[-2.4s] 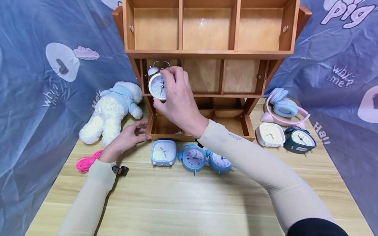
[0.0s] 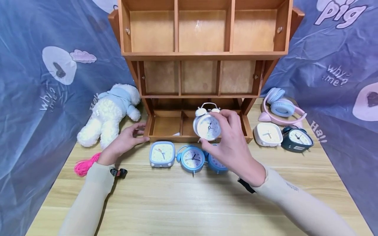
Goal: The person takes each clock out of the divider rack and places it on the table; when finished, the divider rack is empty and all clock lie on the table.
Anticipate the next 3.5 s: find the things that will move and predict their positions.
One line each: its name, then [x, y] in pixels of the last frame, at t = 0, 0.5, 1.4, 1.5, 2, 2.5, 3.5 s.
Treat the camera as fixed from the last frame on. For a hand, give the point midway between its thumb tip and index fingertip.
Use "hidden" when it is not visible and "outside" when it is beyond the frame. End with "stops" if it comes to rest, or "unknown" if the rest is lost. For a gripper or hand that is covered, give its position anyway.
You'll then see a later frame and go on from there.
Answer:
white twin-bell alarm clock: [207, 125] [222, 136] [248, 149] [248, 151] [248, 158] stops
right hand: [210, 128] [226, 137] [253, 151] [254, 153] [253, 160] stops

